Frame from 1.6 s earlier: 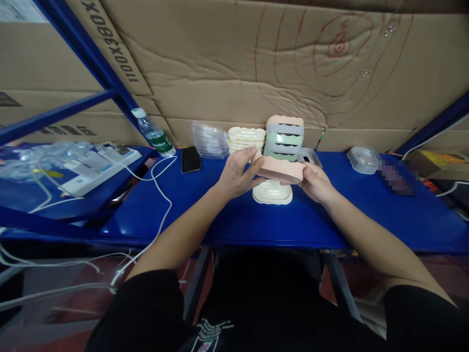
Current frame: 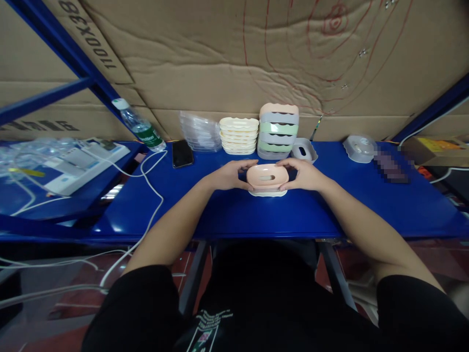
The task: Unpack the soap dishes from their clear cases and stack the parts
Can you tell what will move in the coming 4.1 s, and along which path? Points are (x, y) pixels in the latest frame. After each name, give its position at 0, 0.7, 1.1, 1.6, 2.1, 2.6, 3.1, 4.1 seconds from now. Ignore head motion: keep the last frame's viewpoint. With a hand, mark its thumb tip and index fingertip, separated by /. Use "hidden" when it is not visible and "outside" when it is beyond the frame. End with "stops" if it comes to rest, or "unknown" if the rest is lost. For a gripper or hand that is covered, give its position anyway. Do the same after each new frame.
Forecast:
clear plastic lid: (199, 119) (199, 119) (199, 119) (199, 119) (199, 119) (201, 122) (199, 109) (265, 175)
left hand: (253, 191)/(261, 163) (253, 192)/(264, 165) (253, 195)/(262, 166) (251, 191)/(257, 164) (213, 127)/(202, 110) (210, 121)/(201, 119) (203, 114)/(196, 114) (268, 162)/(261, 159)
right hand: (278, 192)/(274, 168) (280, 199)/(273, 171) (280, 201)/(270, 172) (280, 198)/(270, 170) (278, 193)/(270, 170) (277, 192)/(269, 170) (277, 189)/(270, 169) (275, 191)/(267, 161)

